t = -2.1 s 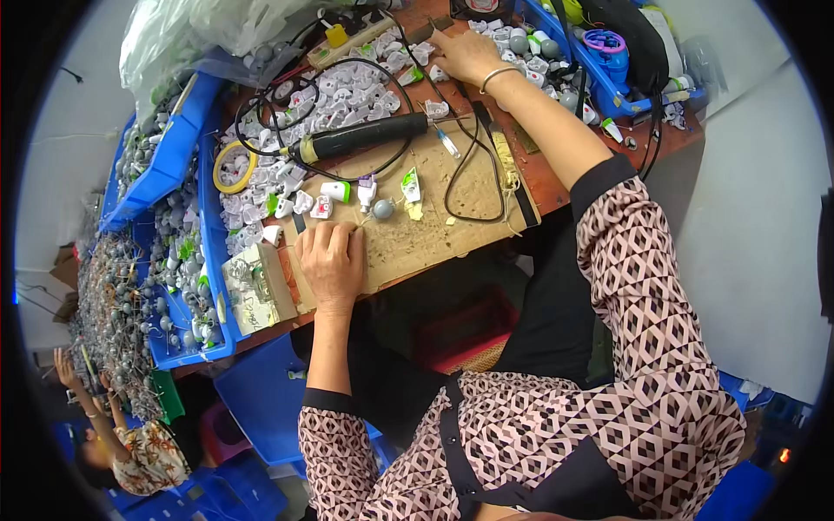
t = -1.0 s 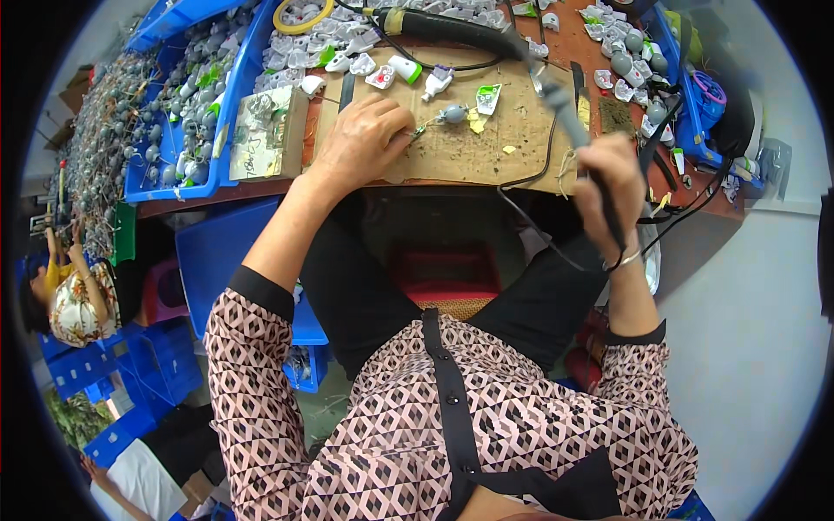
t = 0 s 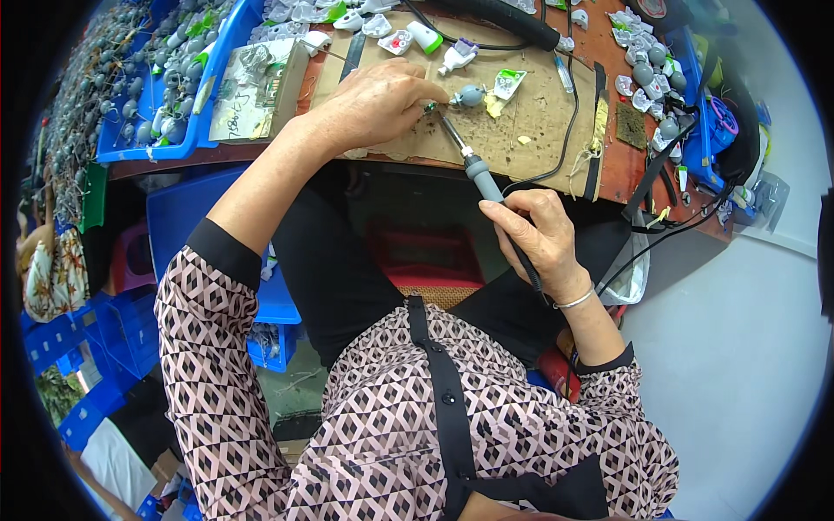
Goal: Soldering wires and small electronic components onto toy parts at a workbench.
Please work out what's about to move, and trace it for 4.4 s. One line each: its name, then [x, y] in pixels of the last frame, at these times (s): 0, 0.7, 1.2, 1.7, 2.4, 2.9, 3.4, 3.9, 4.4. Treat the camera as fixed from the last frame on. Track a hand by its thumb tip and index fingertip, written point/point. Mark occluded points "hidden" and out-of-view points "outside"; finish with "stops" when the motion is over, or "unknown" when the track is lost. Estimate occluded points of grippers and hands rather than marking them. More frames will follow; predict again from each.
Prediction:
gray and black soldering iron: [486, 185] [484, 183] [485, 186] [485, 189] [484, 181] [480, 178] [518, 190] [510, 193] [493, 203]
small gray ball with wires: [470, 95] [472, 96] [473, 94] [474, 94] [469, 85] [469, 82] stops
left hand: [415, 103]/[440, 95] [415, 104]/[440, 97] [415, 103]/[442, 95] [416, 99]/[446, 90] [417, 99]/[447, 95] [415, 99]/[446, 93] [405, 124]/[427, 77] [406, 126]/[423, 98] [412, 118]/[426, 102]

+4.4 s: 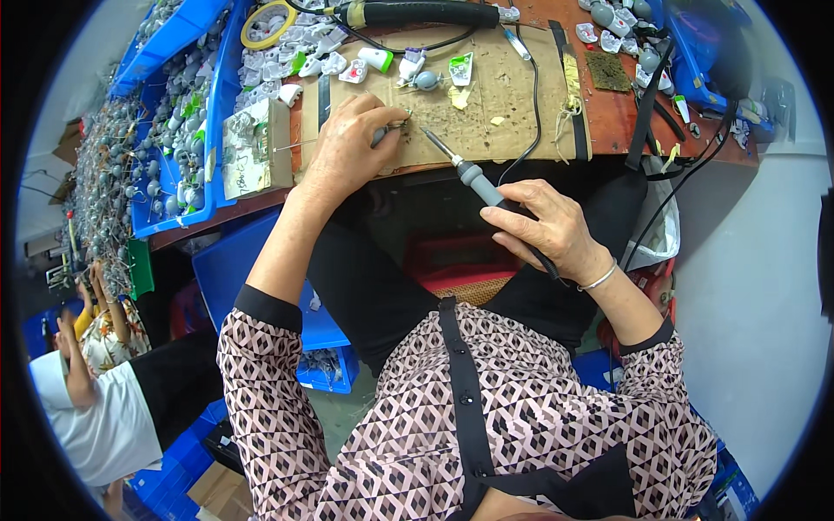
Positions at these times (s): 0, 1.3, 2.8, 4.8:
gray and black soldering iron: [485, 190] [467, 178] [466, 179] hidden
right hand: [503, 229]/[487, 210] [488, 213]/[473, 190] [490, 214]/[472, 193] unknown

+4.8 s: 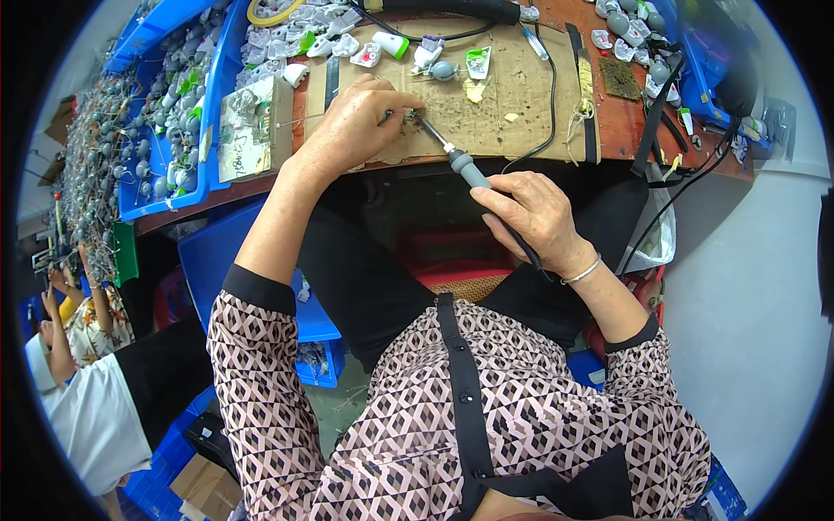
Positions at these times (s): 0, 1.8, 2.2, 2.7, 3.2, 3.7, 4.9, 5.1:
gray oval toy part with wires: [384, 117] [363, 90] [366, 96] [367, 99] [352, 101] stops
left hand: [399, 110]/[417, 99] [381, 97]/[367, 71] [385, 102]/[372, 76] [384, 100]/[379, 73] [376, 90]/[369, 89] stops

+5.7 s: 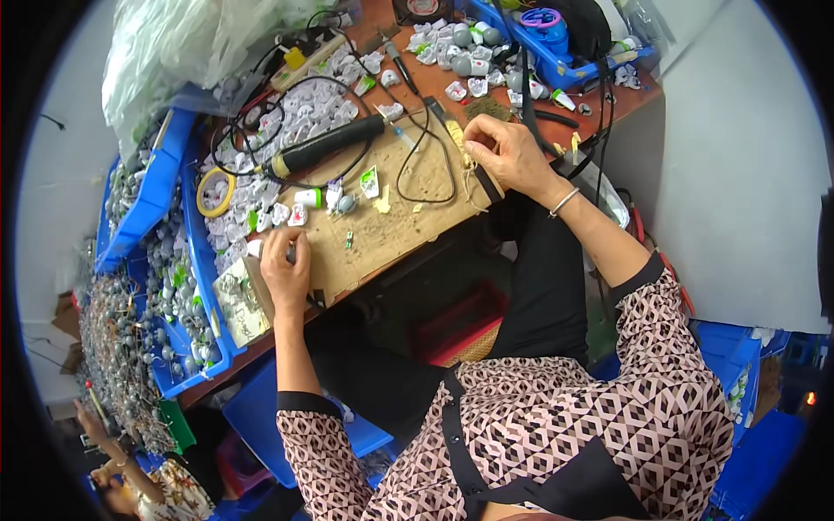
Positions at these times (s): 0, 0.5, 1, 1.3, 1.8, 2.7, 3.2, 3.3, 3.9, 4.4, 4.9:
right hand: [466, 145]/[472, 141] [512, 81]/[515, 81] [475, 138]/[471, 142] [462, 149]/[459, 150] [348, 233]/[345, 224] [376, 128]/[381, 118] [489, 77]/[483, 77] [486, 72]/[480, 73] [486, 51]/[474, 52] [701, 75]/[680, 35] unknown

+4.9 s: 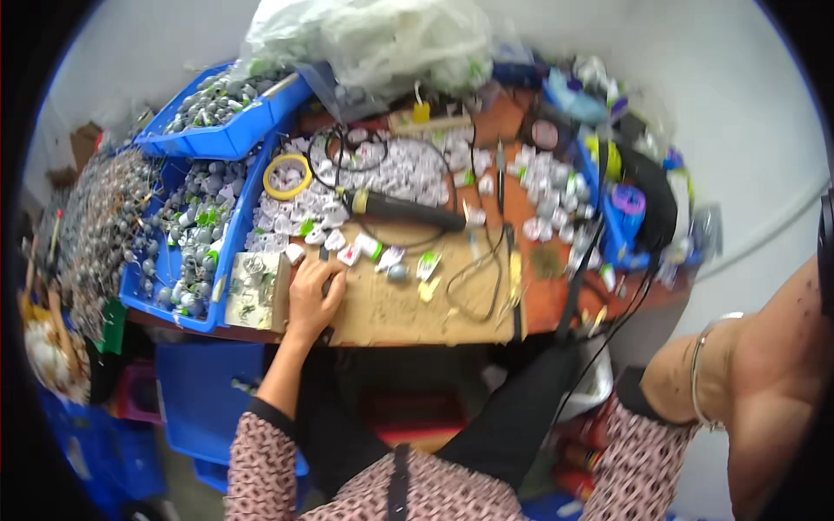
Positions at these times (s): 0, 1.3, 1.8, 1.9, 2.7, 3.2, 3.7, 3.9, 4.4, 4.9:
gray oval toy part with wires: [326, 285] [322, 278] [323, 278] [320, 278] [326, 283] [324, 273] stops
tiny green circuit board: hidden hidden hidden hidden hidden hidden [406, 288] [377, 290] [393, 293] [401, 297]
left hand: [341, 274]/[340, 271] [337, 264]/[336, 262] [335, 265]/[335, 264] [333, 265]/[332, 264] [341, 278]/[336, 263] [333, 277]/[325, 252] [358, 295]/[359, 276] [368, 301]/[368, 281] [373, 299]/[373, 283] [383, 297]/[383, 288]

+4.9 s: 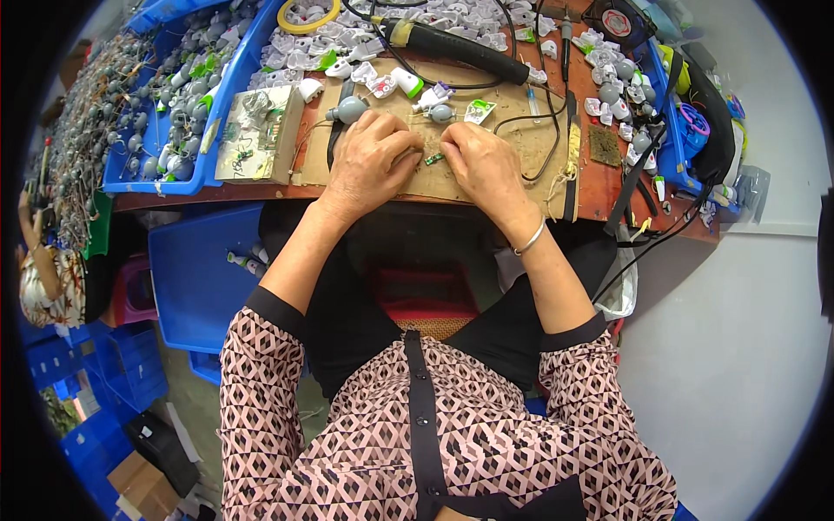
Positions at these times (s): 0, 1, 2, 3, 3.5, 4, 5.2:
gray oval toy part with wires: [351, 109] [351, 109] [351, 109] [351, 109] [345, 117] [355, 137] [356, 135]
left hand: [413, 156]/[416, 145] [413, 161]/[407, 154] [369, 116]/[373, 95] [291, 51]/[326, 47] [366, 119]/[350, 93] [381, 139]/[369, 117] [379, 127]/[376, 125]
right hand: [444, 145]/[449, 141] [452, 176]/[443, 162] [433, 168]/[434, 152] [388, 147]/[382, 136] [419, 155]/[414, 145] [396, 121]/[398, 116] [393, 122]/[401, 121]

